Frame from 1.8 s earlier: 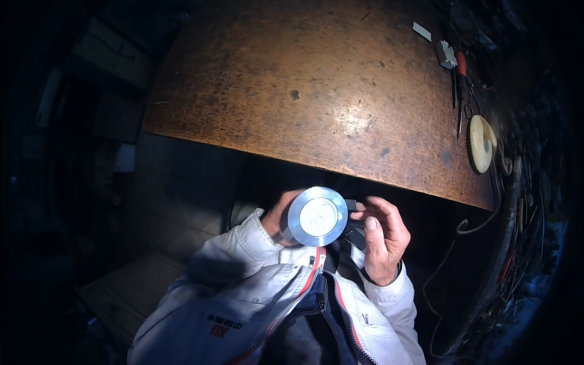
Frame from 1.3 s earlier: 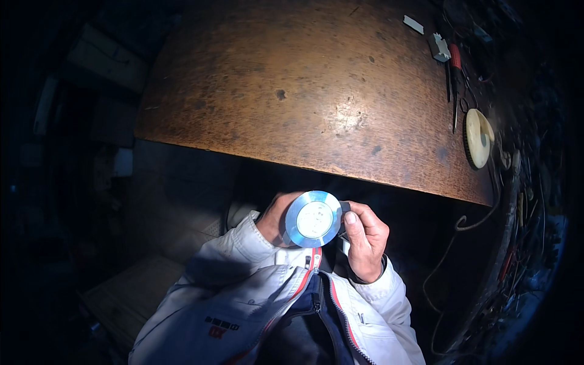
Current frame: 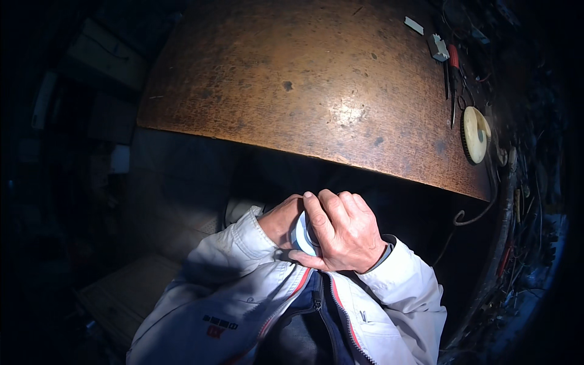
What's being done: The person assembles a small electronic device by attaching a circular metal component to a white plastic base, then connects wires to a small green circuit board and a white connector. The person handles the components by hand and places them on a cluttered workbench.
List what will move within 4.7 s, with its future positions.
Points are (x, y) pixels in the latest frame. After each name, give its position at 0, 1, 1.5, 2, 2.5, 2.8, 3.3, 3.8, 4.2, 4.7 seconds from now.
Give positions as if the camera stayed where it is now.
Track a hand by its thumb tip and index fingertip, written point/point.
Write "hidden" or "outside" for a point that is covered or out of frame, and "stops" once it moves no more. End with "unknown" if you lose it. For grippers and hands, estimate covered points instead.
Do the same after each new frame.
round silver LED downlight: (306, 232) (311, 219) (311, 215) (315, 216) (317, 216) (315, 216) (315, 216) (330, 207) (331, 205) (336, 212)
left hand: (323, 245)/(335, 222) (319, 239)/(329, 207) (315, 225)/(322, 191) (317, 217)/(321, 195) (317, 223)/(322, 196) (320, 216)/(323, 196) (322, 221)/(327, 194) (309, 213)/(314, 173) (308, 248)/(309, 180) (293, 243)/(316, 193)
right hand: (294, 251)/(308, 193) (303, 251)/(334, 184) (323, 228)/(325, 200) (325, 224)/(327, 197) (336, 216)/(326, 200) (343, 210)/(325, 201) (345, 210)/(327, 201) (359, 210)/(345, 197) (360, 215)/(350, 196) (378, 226)/(362, 204)

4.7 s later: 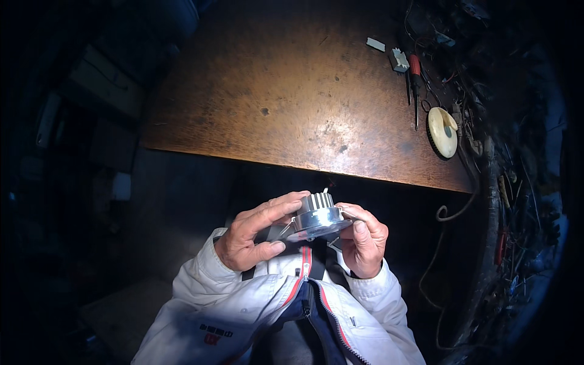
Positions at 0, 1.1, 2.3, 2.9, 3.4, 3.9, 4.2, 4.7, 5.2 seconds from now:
round silver LED downlight: (318, 216) (334, 81) (321, 45) stops
left hand: (281, 246)/(298, 201) (259, 132)/(284, 98) (300, 43)/(289, 49) (300, 51)/(292, 51) (300, 51)/(291, 52) (300, 51)/(291, 51) (300, 50)/(291, 50) (301, 51)/(292, 51) (302, 51)/(296, 55)
right hand: (357, 226)/(341, 208) (381, 74)/(345, 52) (342, 34)/(333, 32) (340, 35)/(331, 32) (339, 35)/(331, 32) stops

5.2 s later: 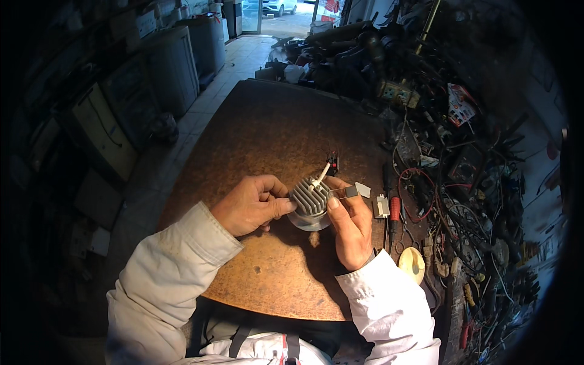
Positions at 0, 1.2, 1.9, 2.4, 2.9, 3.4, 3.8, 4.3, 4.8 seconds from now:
round silver LED downlight: (310, 203) (312, 202) (313, 203) (318, 200) (336, 184) (326, 190) (322, 191) (327, 194) (301, 188)
left hand: (293, 204)/(287, 201) (293, 204)/(289, 203) (294, 205)/(289, 206) (297, 204)/(292, 208) (298, 219)/(296, 196) outside/(420, 350) outside/(416, 351) (312, 218)/(303, 158) (290, 174)/(313, 185)
right hand: (330, 198)/(324, 178) (322, 215)/(323, 178) (322, 215)/(324, 177) (307, 218)/(327, 176) (337, 192)/(338, 166) (323, 204)/(349, 163) (318, 206)/(345, 163) (310, 212)/(352, 162) (298, 228)/(341, 164)

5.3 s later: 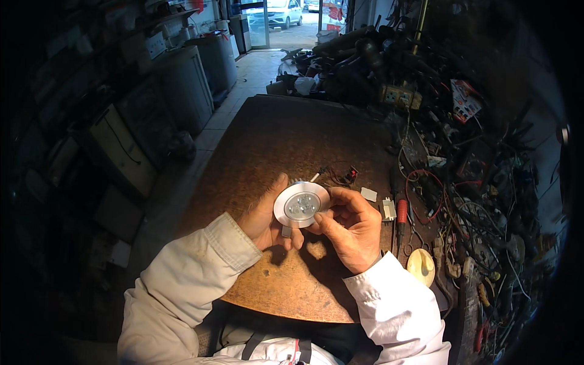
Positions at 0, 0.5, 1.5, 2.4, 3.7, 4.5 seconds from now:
round silver LED downlight: (302, 203) (314, 219) (309, 210) (277, 221) (266, 204) (267, 185)
small green circuit board with wires: (351, 174) (351, 174) (351, 174) (351, 174) (323, 215) (307, 275)
left hand: (275, 169)/(316, 201) (295, 186)/(325, 221) (288, 177)/(321, 209) (289, 212)/(289, 214) (277, 198)/(268, 186) (325, 297)/(338, 274)
right hand: (316, 216)/(324, 190) (304, 225)/(322, 203) (325, 206)/(320, 198) (396, 168)/(390, 166) (355, 207)/(362, 212) (331, 289)/(332, 282)

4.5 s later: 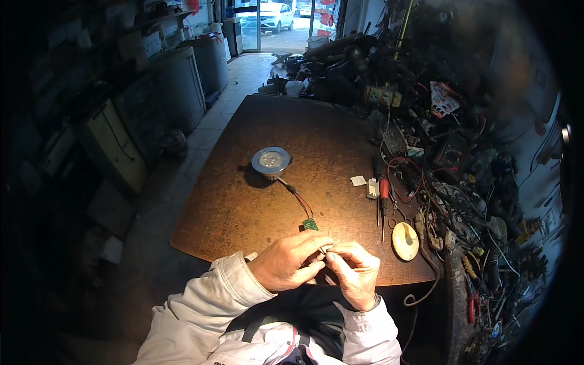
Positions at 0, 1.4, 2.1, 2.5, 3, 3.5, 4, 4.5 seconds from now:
round silver LED downlight: (271, 162) (267, 178) stops
small green circuit board with wires: (309, 225) (325, 222) (323, 222) (321, 222) stops
off-white power connector on a cord: (421, 222) (421, 222) (421, 222) (421, 222) (421, 222) (430, 225) (437, 213) (356, 257)
left hand: (322, 262)/(332, 238) (256, 185)/(259, 156) (326, 250)/(333, 239) (324, 248)/(327, 245) (319, 244)/(320, 243) (323, 242)/(323, 243) (324, 244)/(322, 246) (327, 247)/(324, 251)
right hand: (327, 257)/(327, 250) (333, 248)/(335, 242) (331, 252)/(334, 242) (336, 249)/(336, 241) (334, 250)/(331, 244) (427, 230)/(434, 226) (433, 227)/(436, 222) (361, 270)/(364, 253)

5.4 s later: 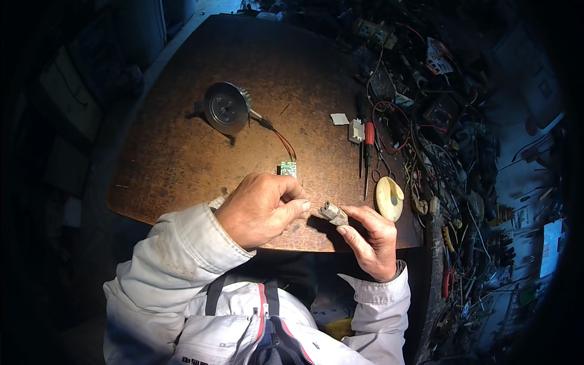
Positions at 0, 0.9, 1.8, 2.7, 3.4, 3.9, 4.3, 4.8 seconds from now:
left hand: (302, 204)/(301, 205) (308, 211)/(301, 210) (309, 213)/(302, 211) (308, 212)/(303, 211) (309, 213)/(302, 212) (305, 213)/(301, 211) stops

